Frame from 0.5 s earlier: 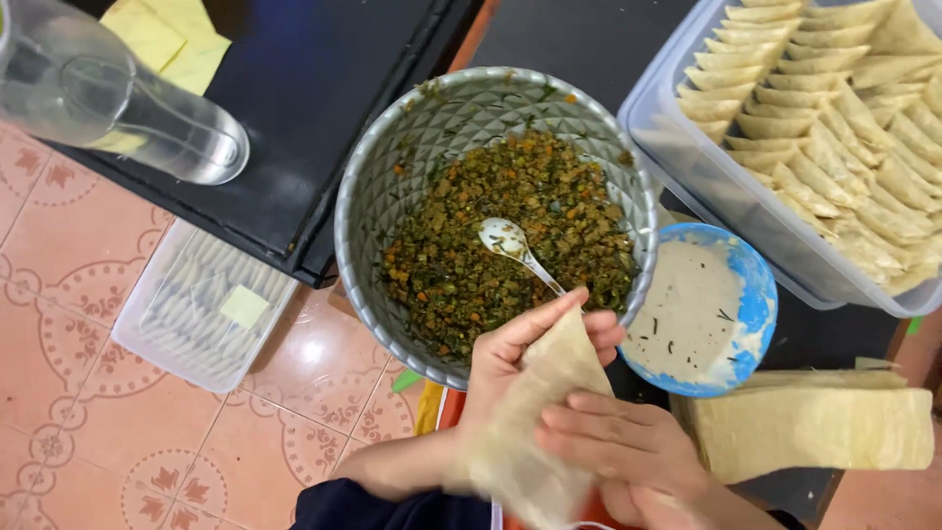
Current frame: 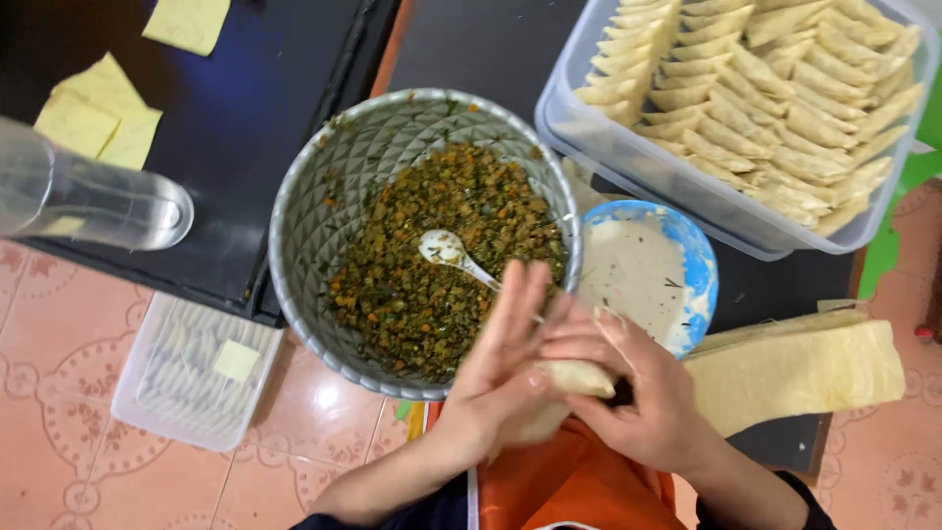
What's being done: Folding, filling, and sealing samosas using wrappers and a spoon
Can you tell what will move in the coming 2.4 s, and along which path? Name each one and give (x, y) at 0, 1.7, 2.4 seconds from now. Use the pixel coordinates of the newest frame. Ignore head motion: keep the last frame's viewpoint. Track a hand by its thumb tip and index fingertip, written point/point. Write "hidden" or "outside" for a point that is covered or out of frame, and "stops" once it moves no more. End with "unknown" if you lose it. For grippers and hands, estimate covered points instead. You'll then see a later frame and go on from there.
samosa wrapper with filling: (556, 392) (631, 447) (578, 335)
left hand: (540, 373)/(517, 276) (610, 446)/(644, 426) (551, 352)/(525, 340)
right hand: (556, 388)/(587, 309) (635, 397)/(611, 287) (626, 347)/(675, 283)

